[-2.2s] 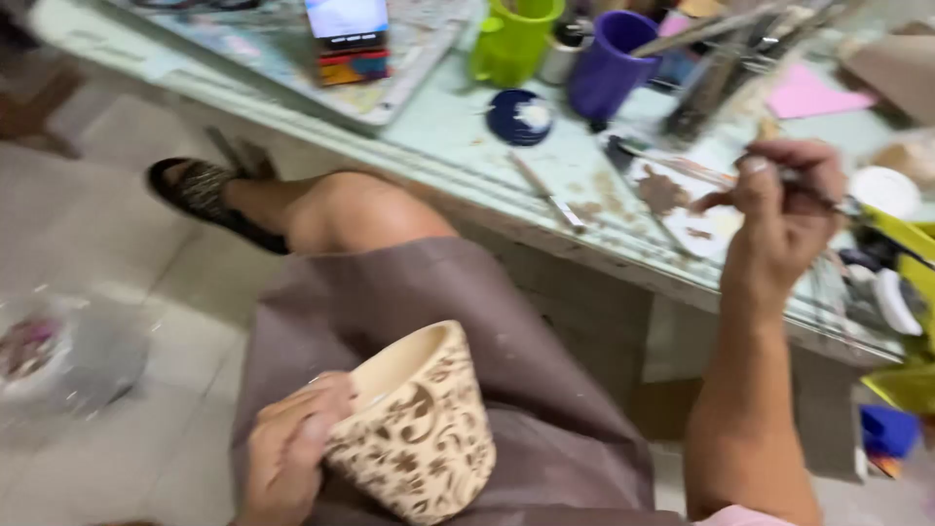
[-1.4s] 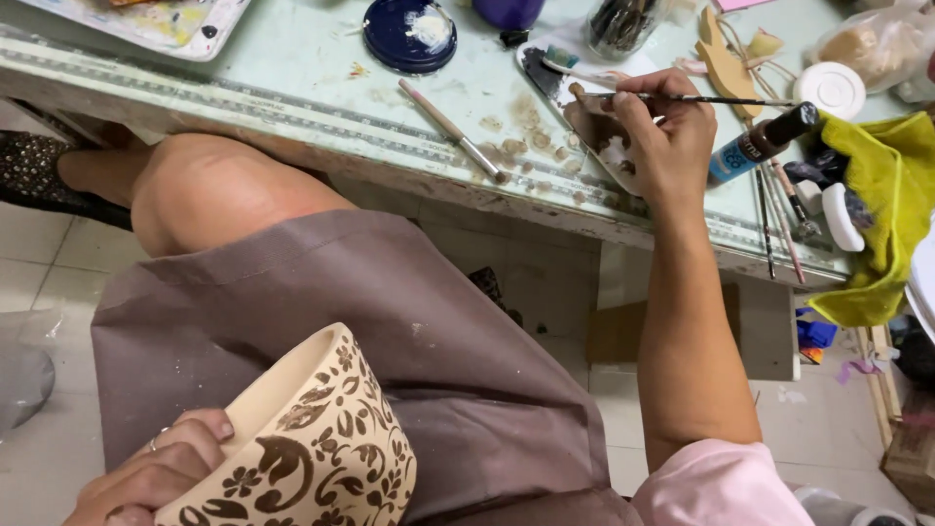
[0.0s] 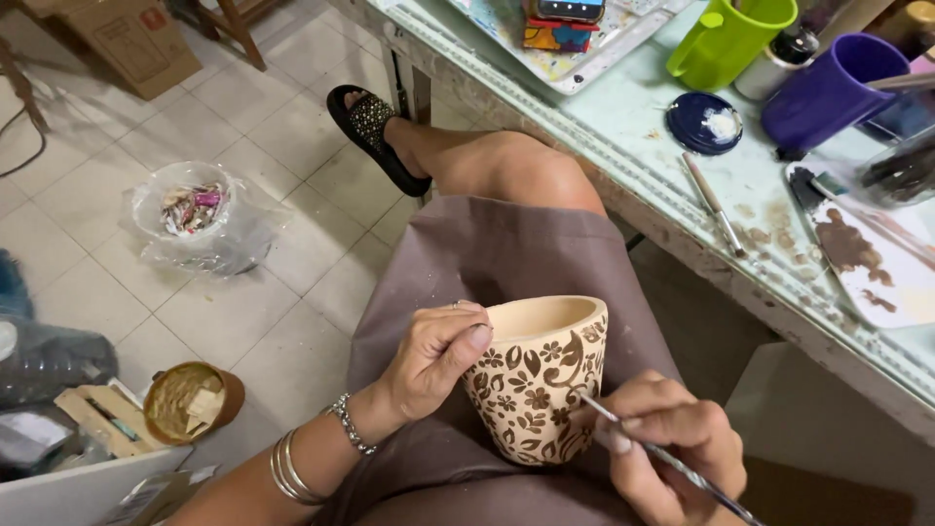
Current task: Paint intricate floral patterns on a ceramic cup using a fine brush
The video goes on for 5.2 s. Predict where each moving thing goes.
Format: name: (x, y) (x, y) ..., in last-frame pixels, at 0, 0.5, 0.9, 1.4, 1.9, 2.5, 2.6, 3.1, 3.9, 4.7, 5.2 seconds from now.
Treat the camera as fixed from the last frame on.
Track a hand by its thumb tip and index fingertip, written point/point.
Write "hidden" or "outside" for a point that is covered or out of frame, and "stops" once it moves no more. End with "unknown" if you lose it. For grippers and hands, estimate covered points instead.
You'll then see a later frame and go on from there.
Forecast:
right hand: (614, 439)/(635, 437) (597, 430)/(611, 425) (597, 430)/(612, 427) (601, 426)/(615, 422) (596, 418)/(614, 419) (597, 421)/(615, 417) (600, 419)/(616, 418) (605, 422)/(619, 422) (602, 427)/(616, 423) (591, 431)/(606, 428) (593, 430)/(610, 432)

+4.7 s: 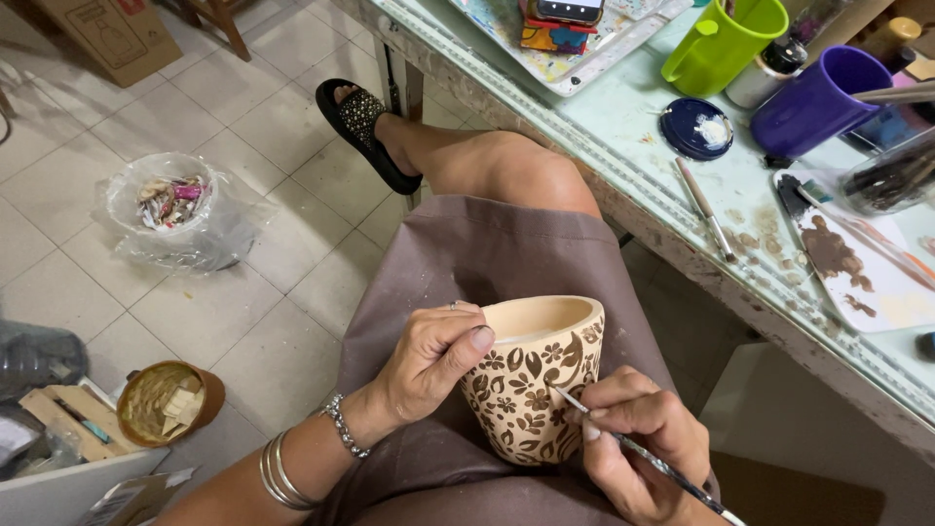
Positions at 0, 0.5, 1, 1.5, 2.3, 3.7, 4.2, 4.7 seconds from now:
fine black paint-flecked brush: (654, 460) (658, 462) (668, 462) (675, 460) (695, 465) (690, 454) (673, 453) (683, 452)
right hand: (590, 432)/(605, 429) (592, 431)/(609, 433) (602, 426)/(615, 428) (606, 426)/(623, 427) (626, 428)/(641, 434) (629, 416)/(645, 420) (613, 420)/(625, 417) (620, 414)/(631, 417)

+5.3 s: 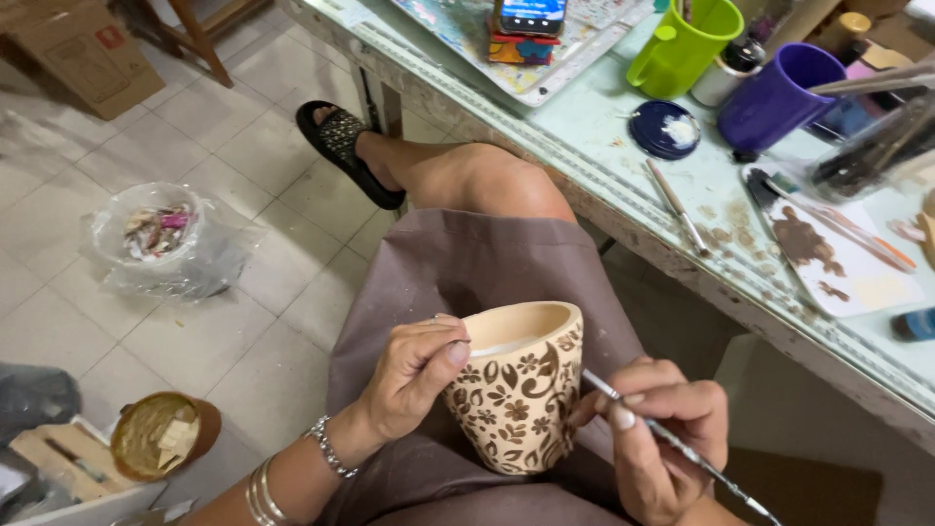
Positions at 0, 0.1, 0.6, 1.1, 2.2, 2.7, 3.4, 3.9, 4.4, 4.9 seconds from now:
cream ceramic cup with brown floral pattern: (514, 387) (517, 385) (522, 377) (501, 373) (509, 373) (507, 370) (514, 385) stops
fine black paint-flecked brush: (682, 447) (717, 431) (914, 282) (898, 255) (894, 266) (886, 267) (752, 380) (698, 435) stops
left hand: (462, 346)/(452, 372) (462, 347)/(457, 367) (460, 355)/(442, 376) (431, 351)/(416, 393) (436, 343)/(430, 390) (437, 339)/(431, 385) (453, 339)/(440, 366) stops
right hand: (626, 410)/(644, 414) (662, 378)/(683, 381) (884, 264)/(886, 264) (845, 228)/(844, 233) (845, 243)/(838, 231) (838, 249)/(830, 234) (706, 358)/(708, 354) (599, 409)/(626, 404) (593, 403)/(623, 409) (595, 399)/(624, 405)

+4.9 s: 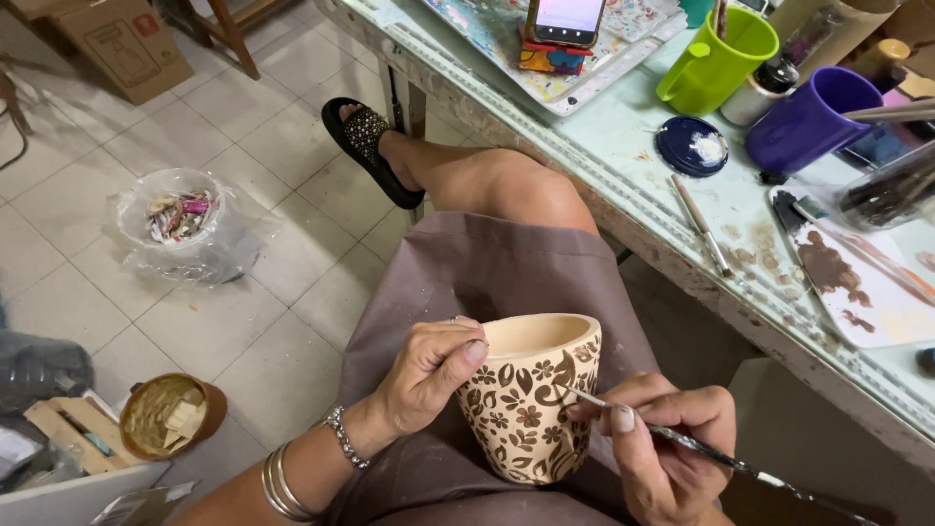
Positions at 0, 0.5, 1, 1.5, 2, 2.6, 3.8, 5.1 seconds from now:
right hand: (620, 416)/(650, 425) (619, 415)/(646, 423) (617, 413)/(650, 422) (616, 415)/(641, 427) (621, 406)/(649, 419) (635, 403)/(659, 415) (626, 404)/(650, 414) (634, 397)/(659, 403)

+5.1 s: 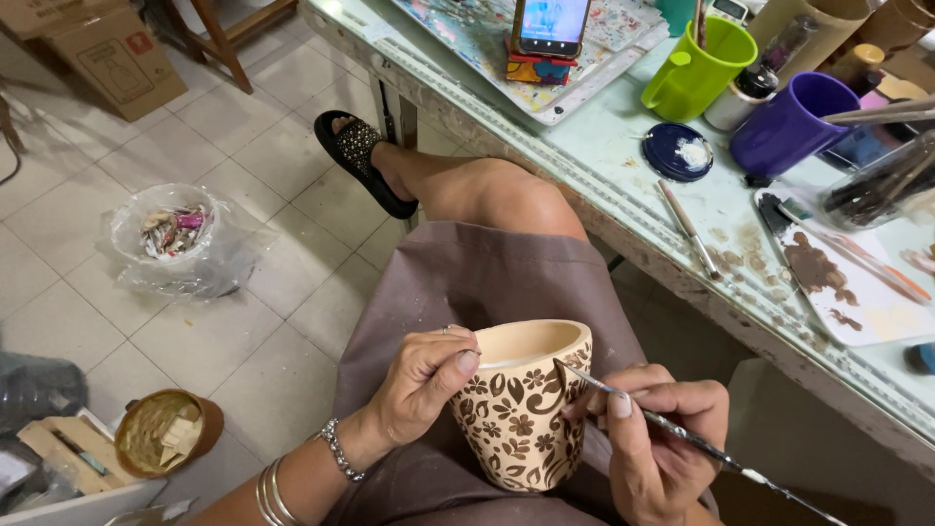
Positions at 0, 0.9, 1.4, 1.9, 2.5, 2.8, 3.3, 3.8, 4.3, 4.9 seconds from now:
cream ceramic cup with brown floral pattern: (522, 403) (522, 403) (521, 401) (524, 399) (514, 360) (568, 279) (554, 275) (553, 290) (555, 355) (578, 374)
fine black paint-flecked brush: (709, 449) (708, 449) (716, 453) (706, 437) (694, 400) (722, 421) (677, 454) (652, 471) (832, 482) outside
left hand: (473, 355)/(448, 382) (473, 355)/(449, 383) (475, 355)/(452, 384) (467, 354)/(456, 383) (398, 295)/(440, 246) (507, 420)/(450, 267) (546, 428)/(447, 286) (562, 404)/(449, 266) (534, 453)/(464, 298) (588, 469)/(524, 353)
right hand: (622, 401)/(646, 407) (619, 398)/(643, 407) (627, 400)/(652, 413) (670, 394)/(669, 382) (629, 359)/(644, 333) (667, 353)/(700, 342) (605, 391)/(650, 407) (561, 403)/(625, 421) (852, 479)/(796, 424) outside

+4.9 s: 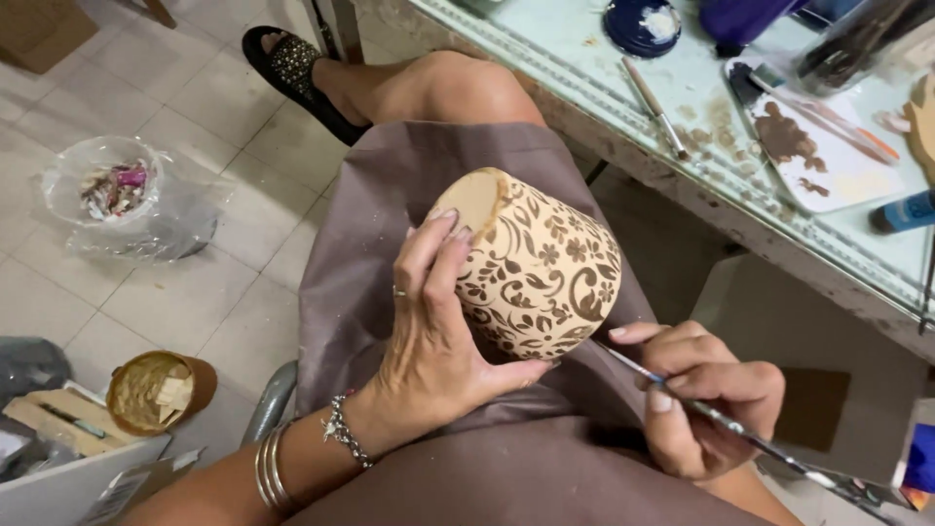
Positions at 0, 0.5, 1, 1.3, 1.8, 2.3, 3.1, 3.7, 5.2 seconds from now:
fine black paint-flecked brush: (738, 430) (703, 457) (703, 462) (692, 463) (694, 459) (698, 461) (709, 457) (712, 450) (722, 456)
left hand: (550, 359)/(464, 242) (570, 355)/(494, 257) (557, 362)/(482, 268) stops
right hand: (665, 394)/(693, 390) (637, 406)/(658, 407) (625, 403)/(654, 408) (613, 399)/(641, 403) (610, 395)/(640, 400) (614, 395)/(643, 400) (623, 384)/(653, 394) (635, 378)/(670, 392) (627, 380)/(658, 385)

